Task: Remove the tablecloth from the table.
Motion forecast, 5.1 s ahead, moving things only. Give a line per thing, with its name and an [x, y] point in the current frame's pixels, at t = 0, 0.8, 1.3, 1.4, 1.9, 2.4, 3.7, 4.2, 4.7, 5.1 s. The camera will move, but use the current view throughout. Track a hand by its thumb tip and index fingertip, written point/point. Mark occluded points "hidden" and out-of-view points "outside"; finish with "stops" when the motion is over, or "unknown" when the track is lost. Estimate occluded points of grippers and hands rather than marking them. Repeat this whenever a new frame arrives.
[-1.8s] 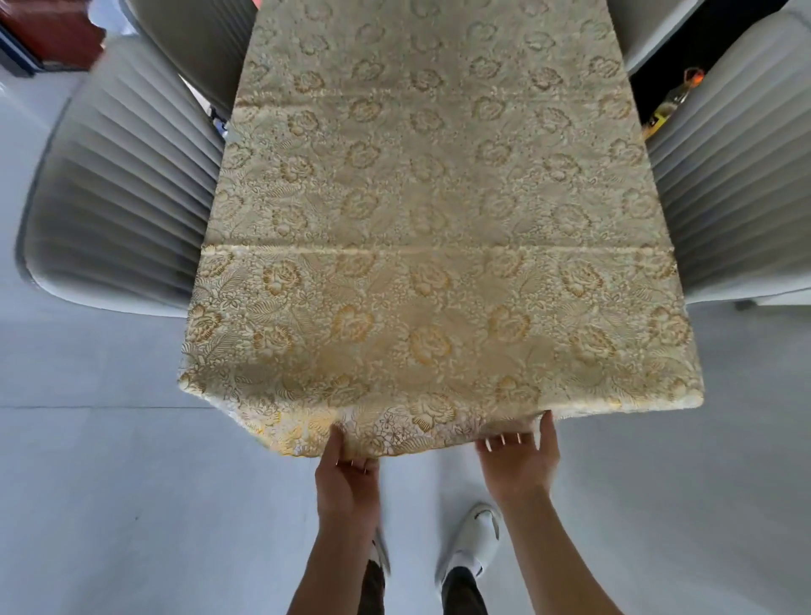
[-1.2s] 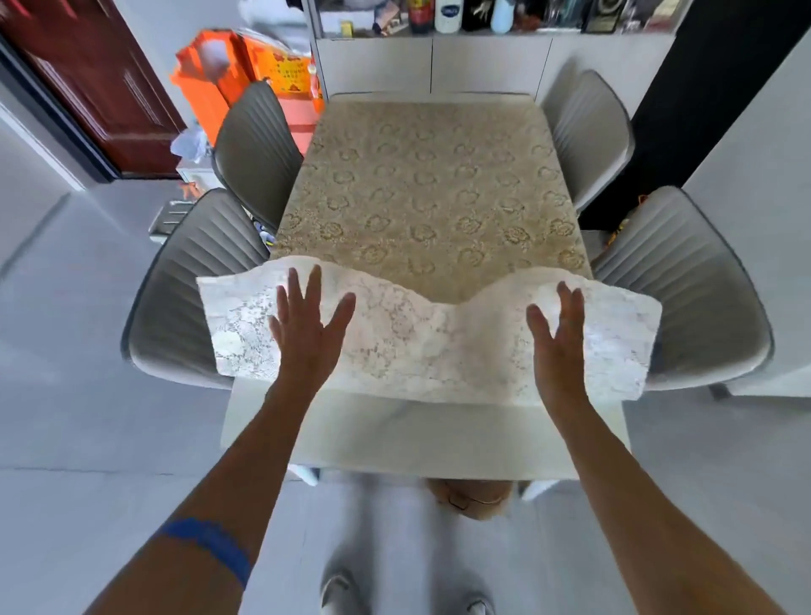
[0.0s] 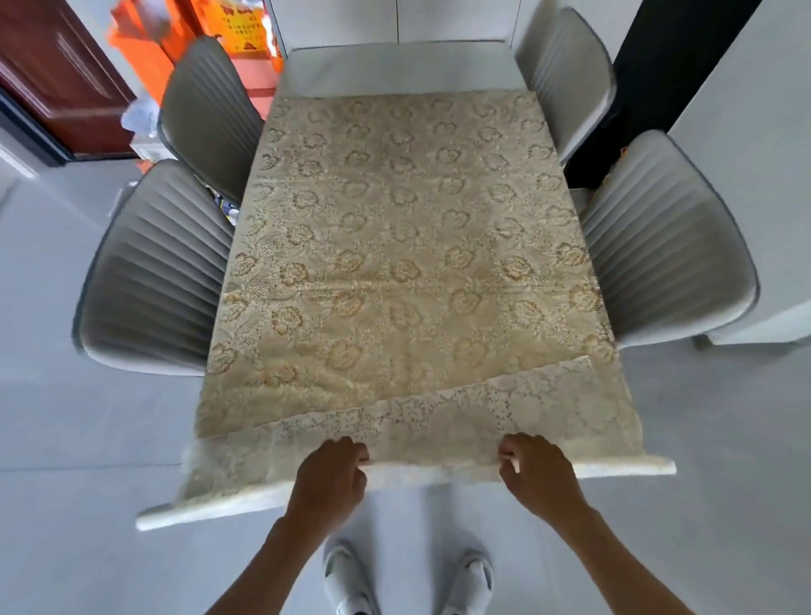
gold and white lace tablecloth: [408, 298] [409, 280] [410, 312] [406, 327] [345, 502] outside [429, 350] [422, 334] [364, 328] [351, 324]
left hand: [360, 466]/[368, 458] [388, 435]/[383, 435] [387, 494]/[379, 490] [383, 527]/[376, 511] outside outside [307, 269]/[311, 271] [273, 262]/[267, 260] [247, 270]/[238, 272] [227, 314]/[221, 306]
right hand: [504, 465]/[500, 465] [482, 424]/[489, 416] [497, 472]/[508, 475] [501, 498]/[510, 502] outside outside [530, 268]/[522, 262] [513, 243]/[510, 239] [366, 256]/[369, 255] [365, 251]/[369, 251]

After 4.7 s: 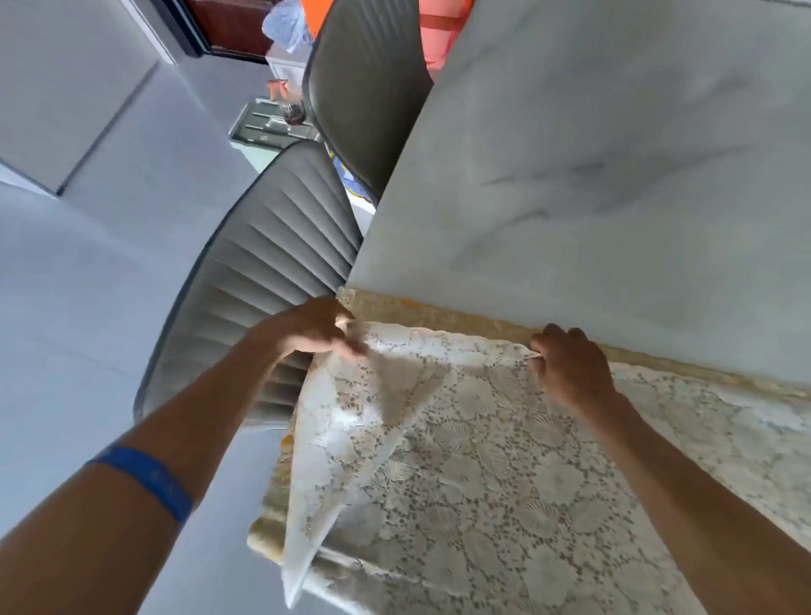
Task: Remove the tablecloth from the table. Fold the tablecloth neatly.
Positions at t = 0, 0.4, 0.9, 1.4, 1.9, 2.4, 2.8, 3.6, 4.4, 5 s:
gold and white lace tablecloth: [507, 482] [488, 469] [440, 493] [422, 473] [413, 469] [418, 501] outside hidden hidden hidden
left hand: [372, 351]/[357, 333] [328, 388]/[323, 369] [299, 400]/[287, 405] [235, 494]/[231, 509] [333, 354]/[307, 333] [341, 381]/[340, 377] [305, 503]/[307, 500] unknown
right hand: [535, 357]/[538, 352] [535, 349]/[539, 347] [392, 328]/[398, 339] [396, 320]/[404, 331] [412, 324]/[419, 325] [428, 376]/[425, 376] [368, 517]/[384, 468] unknown

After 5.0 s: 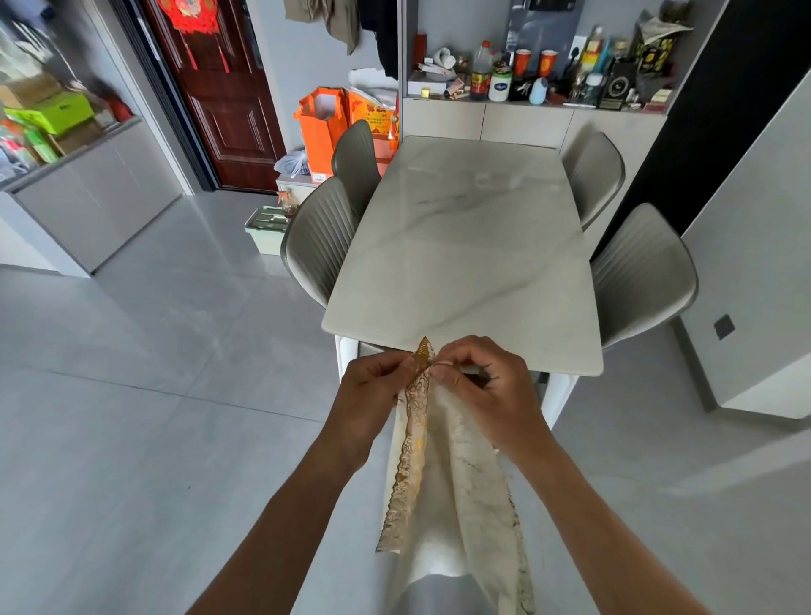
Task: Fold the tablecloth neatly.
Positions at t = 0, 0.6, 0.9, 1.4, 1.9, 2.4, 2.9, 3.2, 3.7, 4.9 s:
gold and white lace tablecloth: [444, 476] [446, 452] [461, 486] [471, 533] [448, 469] [422, 429] [390, 504] [385, 494] [421, 474] [453, 448]
left hand: [413, 360]/[436, 363] [430, 371]/[455, 371] [452, 397]/[447, 406] [452, 395]/[446, 427] [414, 359]/[407, 383] [328, 334]/[331, 344] [333, 373]/[334, 378] [362, 386]/[367, 375] [360, 401]/[351, 401] [411, 351]/[439, 344]
right hand: [433, 368]/[436, 370] [442, 364]/[448, 371] [438, 385]/[444, 386] [449, 392]/[470, 390] [451, 412]/[470, 436] [429, 360]/[424, 362] [423, 405]/[434, 416] [440, 399]/[444, 403] [441, 383]/[438, 391] [493, 402]/[487, 392]

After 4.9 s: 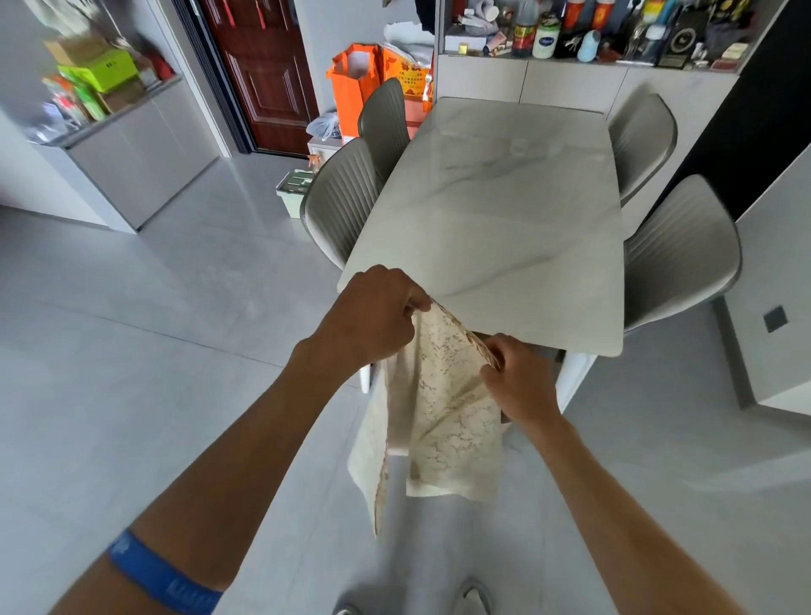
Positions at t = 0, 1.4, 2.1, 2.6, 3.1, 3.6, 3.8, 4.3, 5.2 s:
gold and white lace tablecloth: [437, 406] [444, 411] [440, 378] [439, 389] [440, 409] [456, 398] [451, 395] stops
left hand: [399, 306]/[429, 301] [382, 426]/[369, 406] [369, 424]/[358, 406] [408, 416]/[411, 414] [367, 412]/[376, 412] [404, 465]/[406, 457] [404, 465]/[409, 464] [401, 470]/[402, 467] [426, 473]/[418, 465]
right hand: [486, 366]/[481, 357] [506, 324]/[490, 337] [501, 286]/[486, 297] [499, 293]/[483, 304] [502, 315]/[488, 329] [502, 324]/[495, 339] [505, 323]/[499, 338] [506, 320]/[501, 335] [506, 315]/[501, 332]

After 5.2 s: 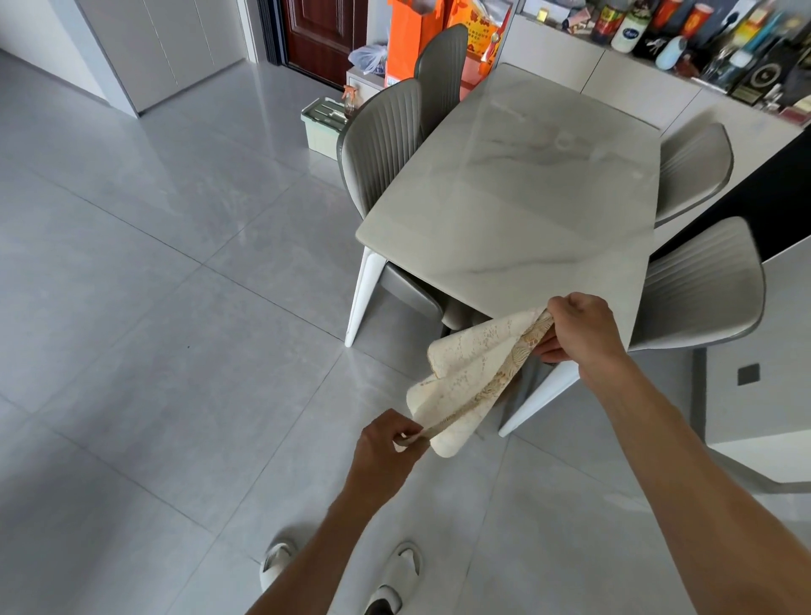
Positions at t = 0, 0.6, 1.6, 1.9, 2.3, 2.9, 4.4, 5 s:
gold and white lace tablecloth: [471, 378] [465, 390] [476, 404] [507, 378] [499, 339] [495, 379] [472, 410] [388, 408]
left hand: [429, 444]/[424, 433] [395, 401]/[388, 384] [406, 504]/[428, 488] [441, 417]/[442, 399] [452, 386]/[449, 366] [410, 395]/[420, 394] [427, 380]/[434, 373] [429, 350]/[441, 344]
right hand: [555, 306]/[544, 322] [566, 316]/[551, 328] [549, 307]/[548, 327] [546, 286]/[547, 307] [584, 258]/[586, 281] [572, 305]/[557, 301] [620, 348]/[623, 372] [533, 372]/[553, 370]

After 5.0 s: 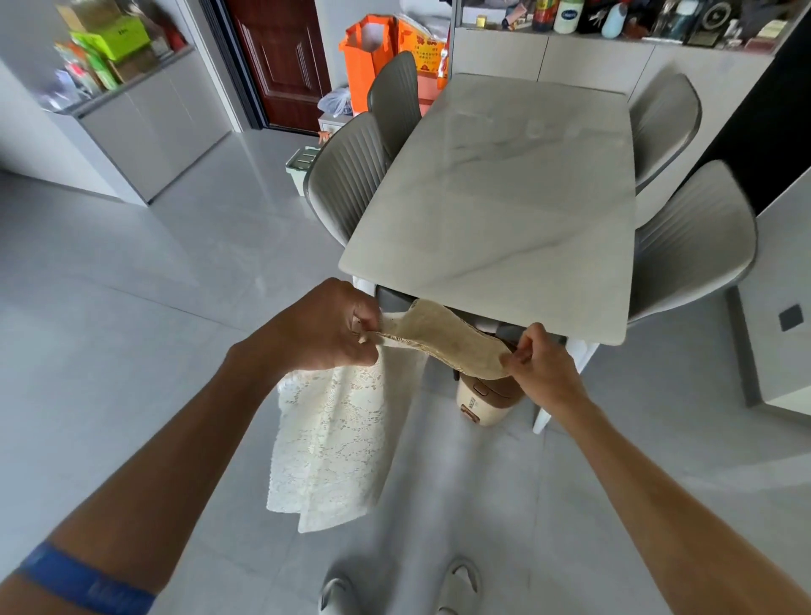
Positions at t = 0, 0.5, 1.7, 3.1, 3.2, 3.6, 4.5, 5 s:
gold and white lace tablecloth: [355, 418] [365, 376] [386, 400] [398, 367] [394, 366] [402, 379] [452, 283] [535, 192]
left hand: [370, 356]/[378, 349] [274, 345]/[285, 337] [280, 370]/[285, 363] [287, 350]/[297, 336] [295, 346]/[304, 334] [311, 319]/[315, 312] [335, 192]/[335, 188] [413, 37]/[411, 42]
right hand: [502, 358]/[520, 353] [481, 331]/[468, 340] [451, 375]/[480, 368] [487, 347]/[525, 341] [493, 344]/[530, 342] [520, 327]/[539, 324] [602, 219]/[615, 227] [712, 38]/[729, 47]

